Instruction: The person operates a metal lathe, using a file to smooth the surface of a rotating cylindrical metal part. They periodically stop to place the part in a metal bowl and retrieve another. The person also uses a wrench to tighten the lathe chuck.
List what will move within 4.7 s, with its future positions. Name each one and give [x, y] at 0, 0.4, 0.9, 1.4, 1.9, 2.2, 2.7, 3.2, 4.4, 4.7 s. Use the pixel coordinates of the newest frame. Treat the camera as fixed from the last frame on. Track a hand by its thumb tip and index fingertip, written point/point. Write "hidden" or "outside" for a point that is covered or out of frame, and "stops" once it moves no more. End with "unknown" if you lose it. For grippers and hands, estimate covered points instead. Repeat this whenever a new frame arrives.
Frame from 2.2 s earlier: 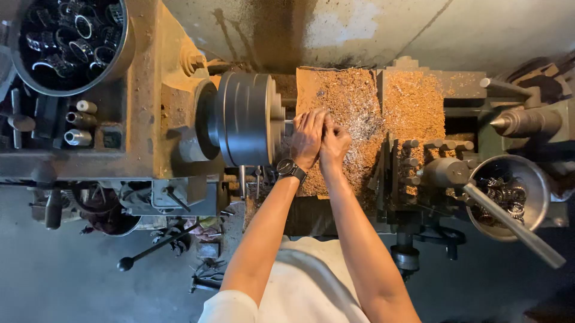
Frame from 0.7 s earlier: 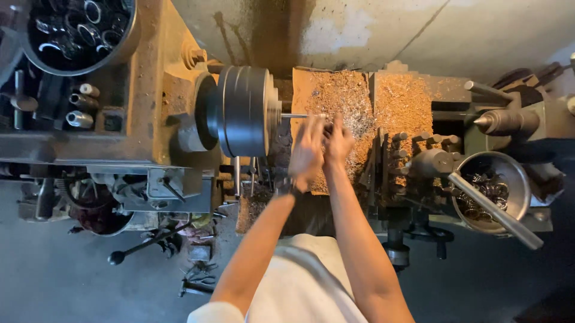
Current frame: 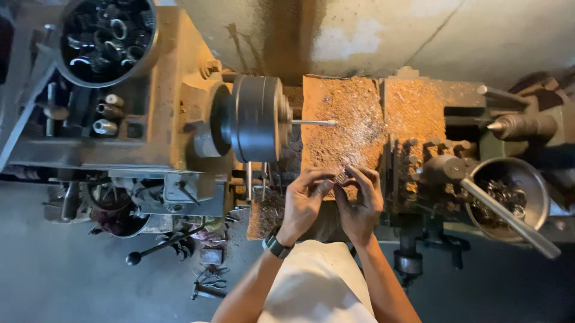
patterned metal ring: [341, 179] [227, 100] outside hidden hidden hidden hidden hidden hidden hidden
patterned metal ring: hidden hidden hidden hidden hidden [488, 207] [379, 226] [343, 199] hidden hidden
left hand: [330, 184]/[334, 176] [102, 85]/[142, 67] outside [293, 171]/[298, 161] [382, 228]/[386, 219] [356, 217]/[360, 210] [368, 228]/[379, 213] [339, 211]/[339, 185] [324, 127]/[326, 114] [324, 125]/[328, 114]
right hand: [335, 183]/[349, 166] [338, 183]/[342, 168] [329, 193]/[327, 182] [359, 223]/[362, 218] [480, 207]/[488, 207] [483, 202]/[487, 202] [391, 229]/[396, 222] [360, 211]/[357, 200] [328, 128]/[325, 126] [330, 127]/[327, 125]

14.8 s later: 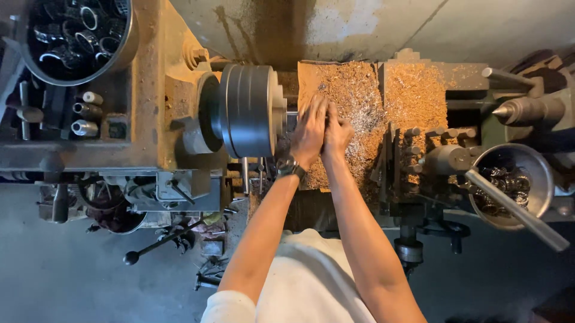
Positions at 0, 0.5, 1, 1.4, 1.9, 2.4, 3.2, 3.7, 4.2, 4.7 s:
patterned metal ring: hidden [348, 162] [343, 158] [340, 130] hidden hidden hidden hidden hidden hidden
left hand: [318, 120]/[326, 99] [326, 165]/[339, 167] [333, 165]/[337, 162] [329, 141]/[329, 125] [326, 119]/[329, 106] stops
right hand: [335, 106]/[328, 122] [344, 169]/[356, 150] [347, 168]/[350, 150] [348, 127]/[342, 124] [331, 118]/[329, 114] [330, 114]/[324, 117] [329, 114]/[324, 119] [329, 114]/[323, 121] [330, 114]/[323, 119] [331, 116]/[325, 113]

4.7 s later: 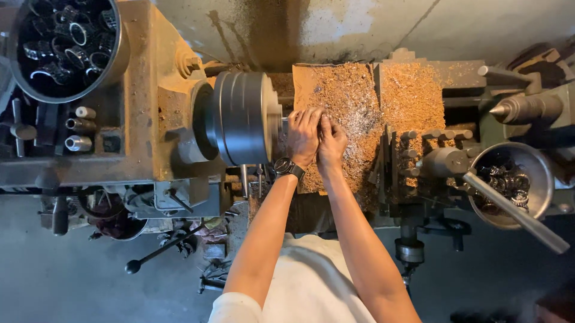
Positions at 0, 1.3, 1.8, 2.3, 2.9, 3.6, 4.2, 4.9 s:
patterned metal ring: hidden hidden hidden hidden [354, 178] [343, 185] [3, 77] hidden
left hand: [318, 119]/[321, 108] [318, 119]/[321, 108] [318, 118]/[321, 104] [320, 118]/[321, 107] [324, 184]/[326, 178] [335, 194]/[338, 186] [28, 96]/[16, 87] [298, 209]/[300, 197]
right hand: [327, 118]/[321, 115] [327, 117]/[321, 116] [326, 115]/[320, 116] [327, 114]/[318, 122] [346, 183]/[358, 167] [342, 195]/[351, 178] unknown

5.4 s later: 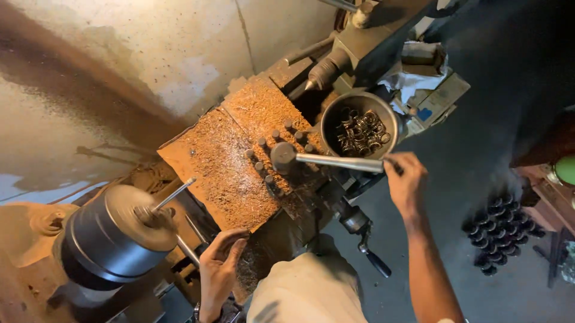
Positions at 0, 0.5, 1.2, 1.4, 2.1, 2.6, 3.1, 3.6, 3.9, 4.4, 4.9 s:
patterned metal ring: hidden hidden [261, 237] [248, 238] [223, 174] [204, 179] hidden hidden hidden hidden hidden
left hand: [244, 243]/[245, 233] [236, 251]/[238, 243] [262, 247]/[258, 239] [247, 251]/[243, 244] [209, 196]/[189, 186] [198, 185]/[190, 172] [195, 180]/[190, 169] stops
right hand: [381, 163]/[382, 157] [370, 146]/[370, 141] [268, 233]/[260, 228] [265, 222]/[257, 213] [221, 171]/[221, 164] [206, 176]/[205, 170] [204, 176]/[203, 175] [204, 176]/[202, 177] [205, 177]/[203, 175] [202, 178]/[199, 176] [203, 173]/[205, 177]

